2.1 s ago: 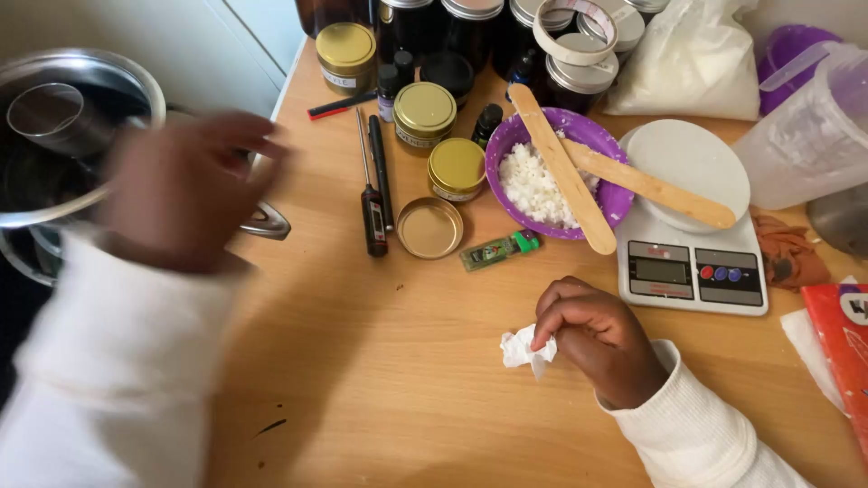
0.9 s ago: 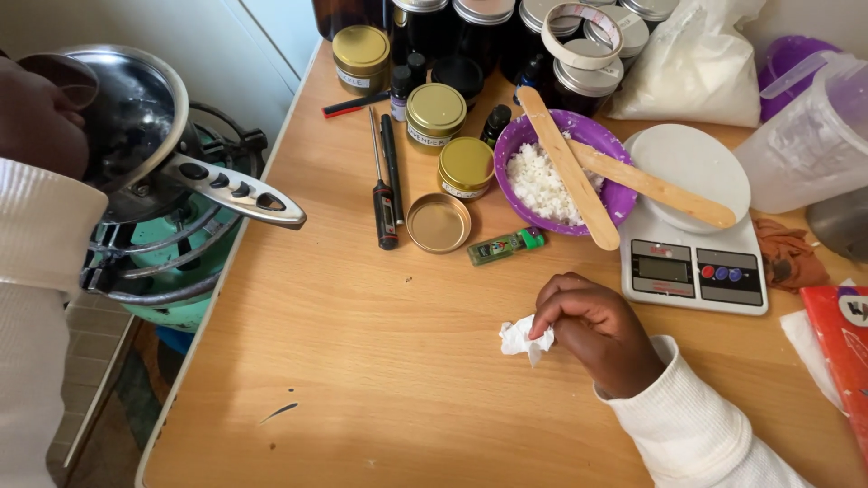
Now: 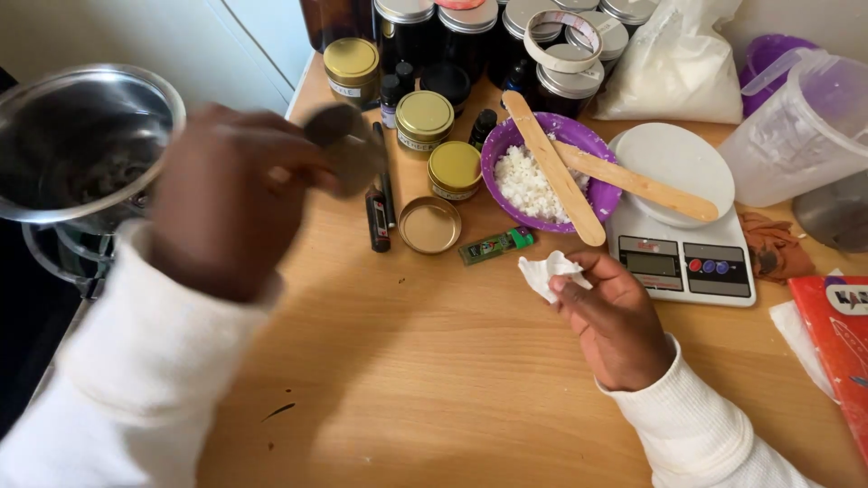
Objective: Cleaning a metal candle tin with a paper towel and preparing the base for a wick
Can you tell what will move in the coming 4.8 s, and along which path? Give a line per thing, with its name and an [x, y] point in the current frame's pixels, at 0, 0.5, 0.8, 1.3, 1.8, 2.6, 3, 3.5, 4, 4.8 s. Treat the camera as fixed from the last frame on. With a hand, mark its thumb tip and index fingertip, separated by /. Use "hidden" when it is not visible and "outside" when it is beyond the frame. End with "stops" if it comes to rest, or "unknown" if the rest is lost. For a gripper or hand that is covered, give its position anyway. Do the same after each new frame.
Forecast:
open metal candle tin: [345, 149] [520, 290] [513, 284] [512, 266] [552, 302] [530, 302] [514, 283] [509, 270] [491, 243] [547, 305]
crumpled white paper towel: [551, 275] [586, 275] [544, 294] [550, 269] [548, 266] [544, 289] [543, 296] [551, 267] [512, 271] [510, 269]
left hand: [293, 165]/[338, 175] [484, 319]/[502, 334] [490, 310]/[505, 322] [464, 300]/[498, 317] [487, 316]/[514, 349] [506, 322]/[485, 337] [489, 305]/[483, 314] [471, 300]/[494, 303] [450, 279]/[481, 289] [493, 302]/[512, 327]
right hand: [561, 284]/[564, 268] [580, 278]/[602, 282] [558, 323]/[539, 283] [530, 405]/[537, 282] [635, 319]/[531, 261] [574, 297]/[523, 297] [554, 294]/[532, 277] [595, 281]/[560, 254] [481, 380]/[494, 292] [581, 350]/[522, 289]

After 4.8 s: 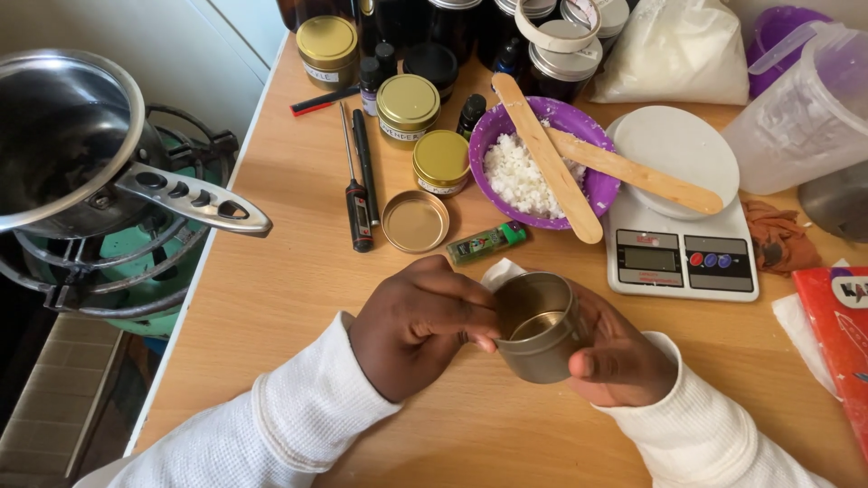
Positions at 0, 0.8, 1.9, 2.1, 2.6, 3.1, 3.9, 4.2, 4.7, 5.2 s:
open metal candle tin: [540, 327] [523, 307] [516, 304] stops
crumpled white paper towel: [502, 272] [517, 262] [585, 259] [603, 247] [528, 302] [560, 328] [503, 348] [554, 294] [558, 285] [494, 308]
left hand: [483, 310]/[504, 336] [512, 327]/[490, 335] [475, 368]/[482, 333] [497, 335]/[520, 285] [444, 282]/[539, 329] [473, 385]/[548, 327] [502, 343]/[472, 240] [500, 314]/[474, 243] [523, 387]/[506, 247] [536, 367]/[511, 280]
right hand: [578, 363]/[514, 292] [507, 361]/[522, 265] [581, 280]/[598, 245] [608, 285]/[626, 232] [547, 339]/[538, 311] [579, 330]/[577, 306] [530, 366]/[513, 348] [593, 307]/[574, 280] [583, 290]/[574, 260] [521, 310]/[505, 290]

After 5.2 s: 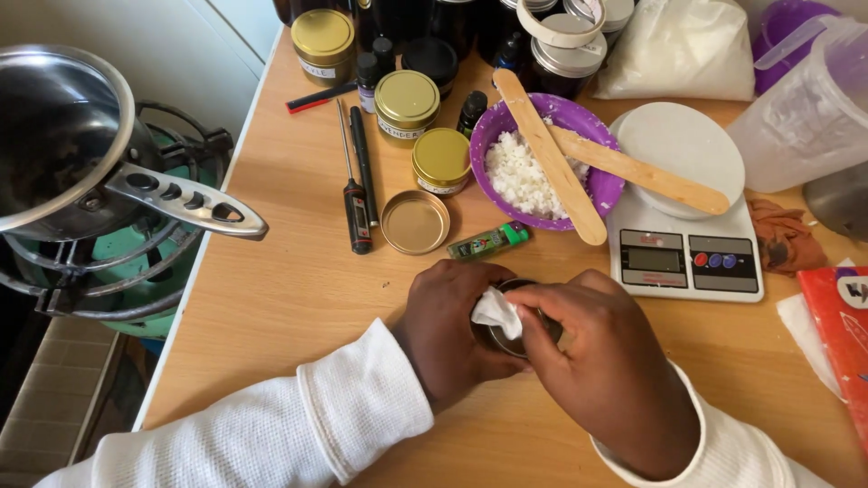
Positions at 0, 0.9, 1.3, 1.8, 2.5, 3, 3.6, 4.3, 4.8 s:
open metal candle tin: [518, 319] [514, 317] [519, 323] [511, 325] [526, 317] [509, 296] [521, 347] [509, 343] [501, 337]
crumpled white paper towel: [496, 312] [509, 353] [512, 344] [513, 351] [552, 342] [531, 321] [534, 325] [521, 328] [498, 331]
left hand: [539, 371]/[513, 282] [526, 368]/[514, 285] [530, 396]/[515, 266] [538, 378]/[528, 315] [487, 321]/[499, 230] [514, 355]/[474, 264] [467, 372]/[521, 308] [494, 400]/[513, 277] [503, 396]/[515, 295]
right hand: [523, 314]/[508, 293] [515, 361]/[521, 340] [525, 351]/[531, 343] [527, 364]/[550, 335] [573, 350]/[580, 304] [541, 352]/[542, 302] [589, 345]/[552, 341] [540, 333]/[543, 324] [543, 356]/[506, 343]

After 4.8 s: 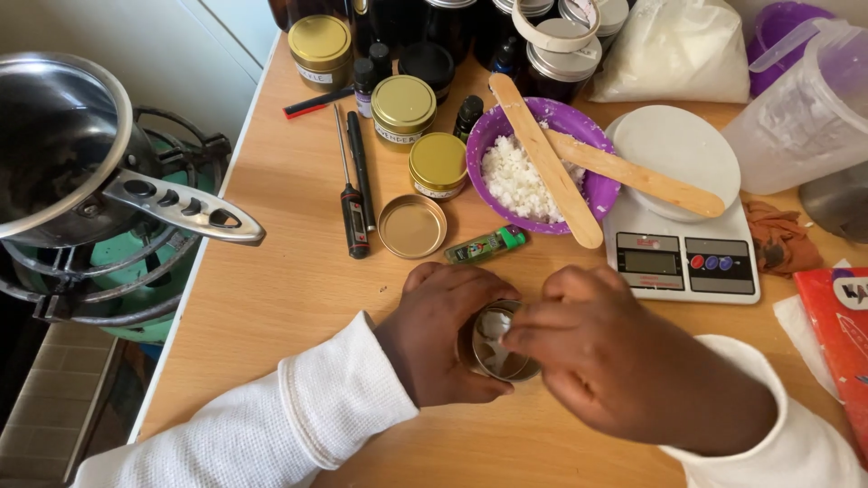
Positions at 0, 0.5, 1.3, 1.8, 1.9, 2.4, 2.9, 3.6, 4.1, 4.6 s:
crumpled white paper towel: [496, 335] [497, 330] [491, 328] [487, 326] [488, 327] [498, 312] [503, 309] [524, 352] [511, 369] hidden
right hand: [541, 359]/[504, 346] [530, 376]/[527, 373] [523, 408]/[499, 384] [538, 369]/[501, 349] [540, 377]/[515, 383] [530, 371]/[513, 350] [535, 362]/[520, 348] [549, 355]/[524, 346] [550, 381]/[526, 384] [532, 393]/[469, 324]

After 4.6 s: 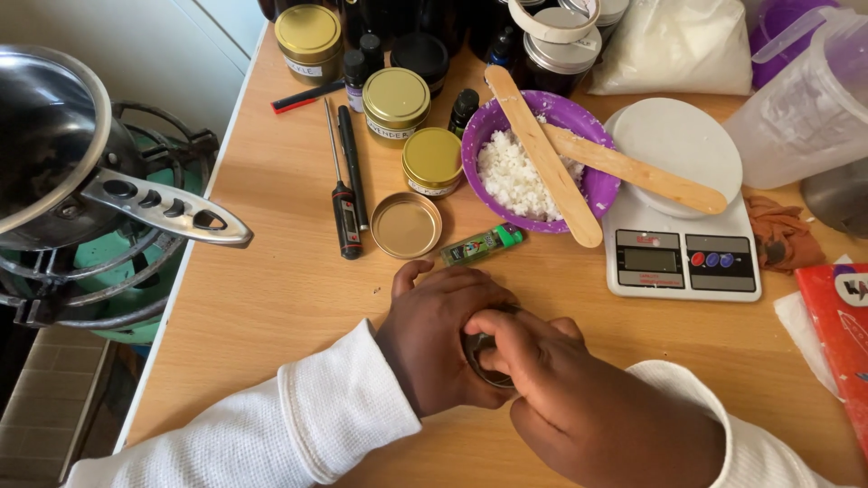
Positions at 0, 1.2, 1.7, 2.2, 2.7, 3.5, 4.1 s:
crumpled white paper towel: hidden [495, 315] [509, 332] [510, 339] [517, 363] [515, 371] hidden
right hand: [530, 396]/[466, 326] [564, 361]/[523, 359] [561, 363]/[522, 357] [560, 364]/[520, 358] [566, 363]/[517, 368] [548, 385]/[495, 354] [544, 394]/[481, 357]

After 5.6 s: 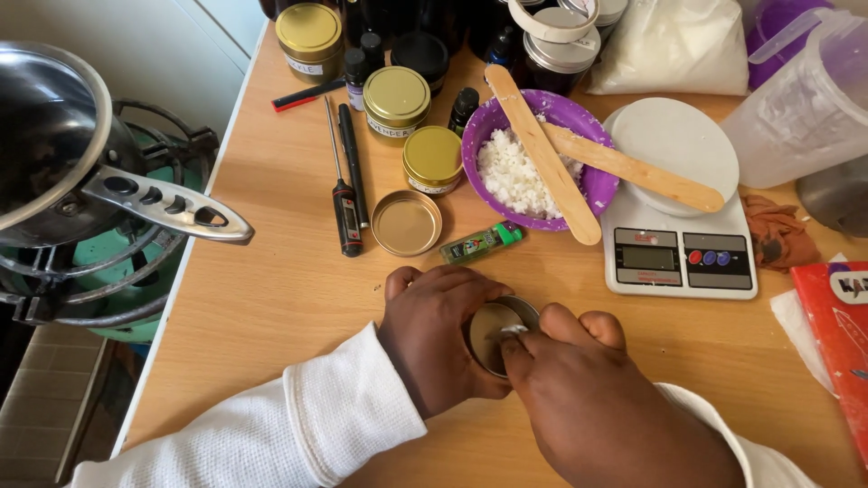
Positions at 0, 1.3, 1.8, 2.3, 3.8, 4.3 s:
crumpled white paper towel: [513, 331] hidden hidden [514, 351] [516, 310] [507, 322]
left hand: [506, 385]/[507, 295] [508, 393]/[506, 295] [514, 387]/[503, 294] [516, 387]/[503, 290] [525, 426]/[495, 257] [504, 331]/[488, 328]
right hand: [563, 398]/[523, 391] [551, 357]/[487, 342] [492, 364]/[499, 344] [557, 363]/[527, 371] [528, 307]/[526, 300] [544, 328]/[539, 313]

